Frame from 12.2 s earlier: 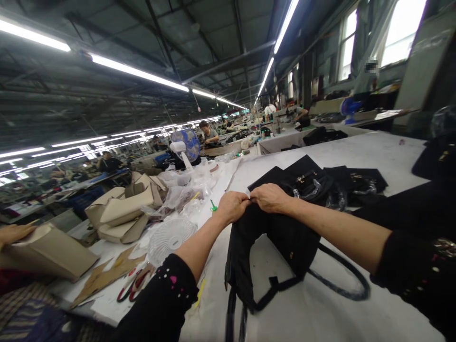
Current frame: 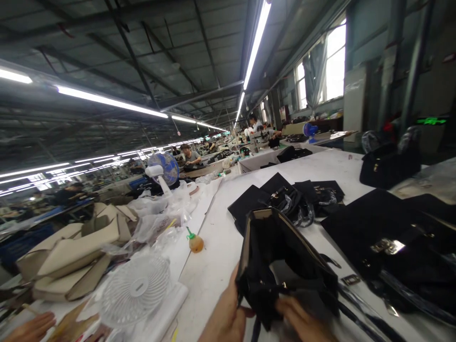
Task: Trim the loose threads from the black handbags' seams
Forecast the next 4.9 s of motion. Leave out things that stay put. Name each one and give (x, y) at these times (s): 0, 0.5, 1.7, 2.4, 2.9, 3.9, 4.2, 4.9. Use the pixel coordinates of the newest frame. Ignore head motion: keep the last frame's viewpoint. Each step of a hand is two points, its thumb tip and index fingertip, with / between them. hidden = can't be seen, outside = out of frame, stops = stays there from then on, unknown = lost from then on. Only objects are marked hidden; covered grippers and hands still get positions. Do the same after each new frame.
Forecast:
black handbag with tan interior: (279, 271) (255, 270) (255, 275) (253, 279) (249, 280) stops
left hand: (251, 315)/(248, 255) (225, 288)/(236, 264) (230, 265)/(232, 249) (228, 261)/(231, 249) (214, 260)/(219, 259) (216, 263)/(221, 265) stops

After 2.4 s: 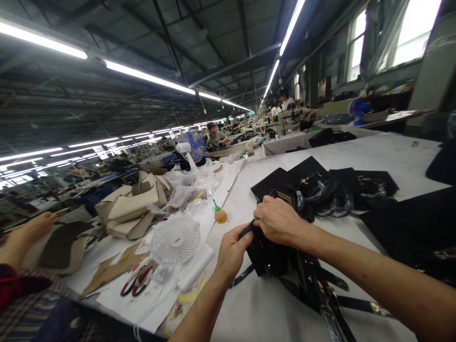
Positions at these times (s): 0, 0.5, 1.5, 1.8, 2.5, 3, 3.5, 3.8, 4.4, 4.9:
black handbag with tan interior: (279, 253) (275, 252) (275, 251) (275, 250) (275, 252) (277, 260) (287, 260) (287, 260) (284, 259) (280, 252)
left hand: (255, 232)/(258, 222) (242, 229)/(246, 229) (244, 232)/(248, 234) (244, 232)/(248, 236) (245, 233)/(248, 236) (259, 227)/(255, 228) (256, 222)/(255, 227) (257, 222)/(263, 215) (256, 223)/(262, 218) (254, 212)/(254, 212)
right hand: (255, 221)/(261, 226) (271, 217)/(275, 222) (265, 208)/(267, 209) (266, 208)/(268, 210) (267, 207)/(268, 208) (262, 209)/(263, 213) (275, 204)/(274, 208) (269, 202)/(271, 206) (265, 198)/(268, 200) (260, 200)/(259, 202)

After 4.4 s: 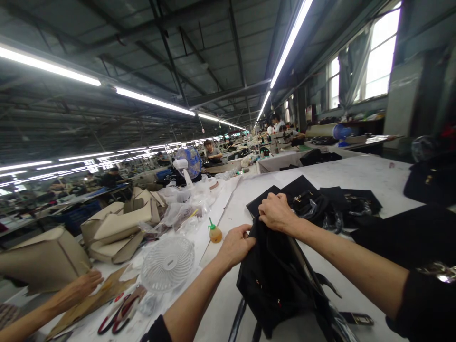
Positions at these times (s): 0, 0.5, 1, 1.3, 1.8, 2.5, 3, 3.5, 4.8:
black handbag with tan interior: (281, 280) (278, 273) (270, 256) (280, 274) (284, 283) (290, 267) (291, 264) (288, 262) (284, 261)
left hand: (254, 242)/(259, 237) (252, 231)/(252, 231) (237, 231)/(237, 235) (237, 230)/(235, 229) (267, 252)/(270, 247) (278, 224)/(276, 226) (279, 222)/(276, 225) (277, 220)/(274, 223) (263, 220)/(263, 215)
right hand: (261, 216)/(265, 219) (257, 218)/(256, 220) (249, 223)/(243, 220) (280, 208)/(278, 197) (318, 275)/(315, 241) (321, 238)/(322, 233) (316, 230)/(318, 232) (301, 222)/(304, 226) (270, 218)/(276, 217)

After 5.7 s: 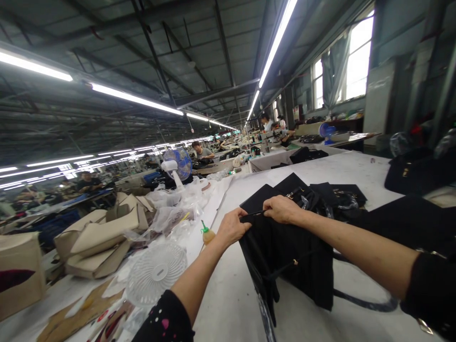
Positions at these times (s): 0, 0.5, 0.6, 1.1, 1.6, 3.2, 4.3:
black handbag with tan interior: (284, 258) (285, 261) (284, 261) (284, 266) (285, 265) (246, 240) (255, 272)
left hand: (247, 224)/(249, 219) (246, 218)/(247, 220) (246, 218)/(247, 220) (240, 231)/(245, 219) (238, 223)/(242, 215) (207, 246)/(186, 226) (222, 250)/(220, 243)
right hand: (262, 214)/(266, 213) (255, 218)/(258, 216) (254, 218)/(259, 216) (250, 220)/(255, 218) (246, 222)/(251, 220) (288, 237)/(289, 241) (255, 236)/(257, 231)

